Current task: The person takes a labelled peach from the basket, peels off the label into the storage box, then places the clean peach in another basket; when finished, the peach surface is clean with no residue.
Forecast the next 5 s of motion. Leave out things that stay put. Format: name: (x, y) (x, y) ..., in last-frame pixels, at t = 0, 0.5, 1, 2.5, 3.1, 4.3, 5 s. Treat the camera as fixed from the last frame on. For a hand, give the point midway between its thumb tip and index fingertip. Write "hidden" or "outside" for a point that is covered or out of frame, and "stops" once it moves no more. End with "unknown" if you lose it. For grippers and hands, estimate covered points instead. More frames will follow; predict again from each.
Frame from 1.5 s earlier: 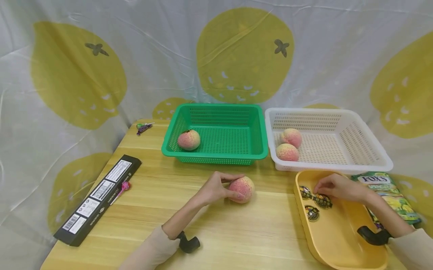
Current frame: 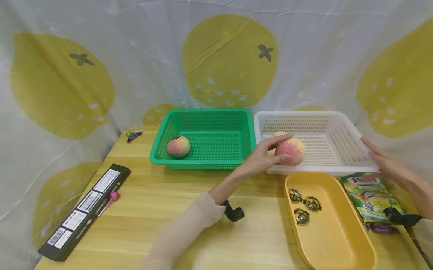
pink and yellow peach: (290, 151) (305, 156) (308, 160) (304, 159) stops
left hand: (288, 148) (305, 152) (303, 157) (160, 143) stops

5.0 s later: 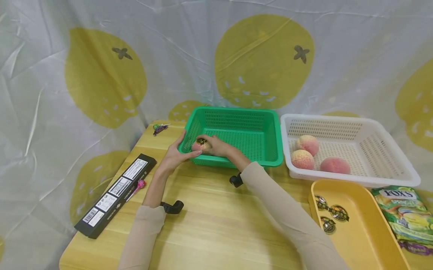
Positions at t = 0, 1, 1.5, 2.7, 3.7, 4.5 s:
pink and yellow peach: (201, 146) (234, 152) (252, 201) (253, 197) (256, 198) (256, 199)
black and gold label: (202, 141) (237, 145) (254, 194) (254, 190) (258, 192) (261, 194)
left hand: (187, 140) (187, 140) (187, 138) (234, 180) (253, 195) (254, 196)
right hand: (193, 144) (228, 151) (246, 200) (246, 195) (257, 190) (259, 189)

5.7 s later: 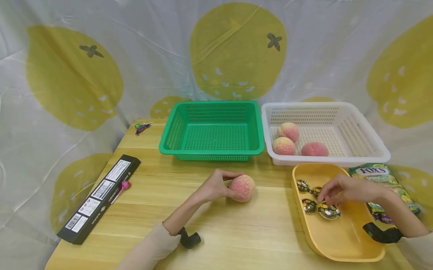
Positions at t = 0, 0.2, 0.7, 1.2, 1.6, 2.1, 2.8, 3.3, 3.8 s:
pink and yellow peach: (242, 188) (242, 188) (242, 188) (243, 188) (268, 155) (307, 127) (311, 128) (307, 127) (311, 132)
left hand: (240, 187) (240, 187) (241, 187) (242, 186) (265, 151) (307, 122) (310, 119) (306, 120) (304, 127)
right hand: (320, 203) (319, 205) (356, 143) unknown

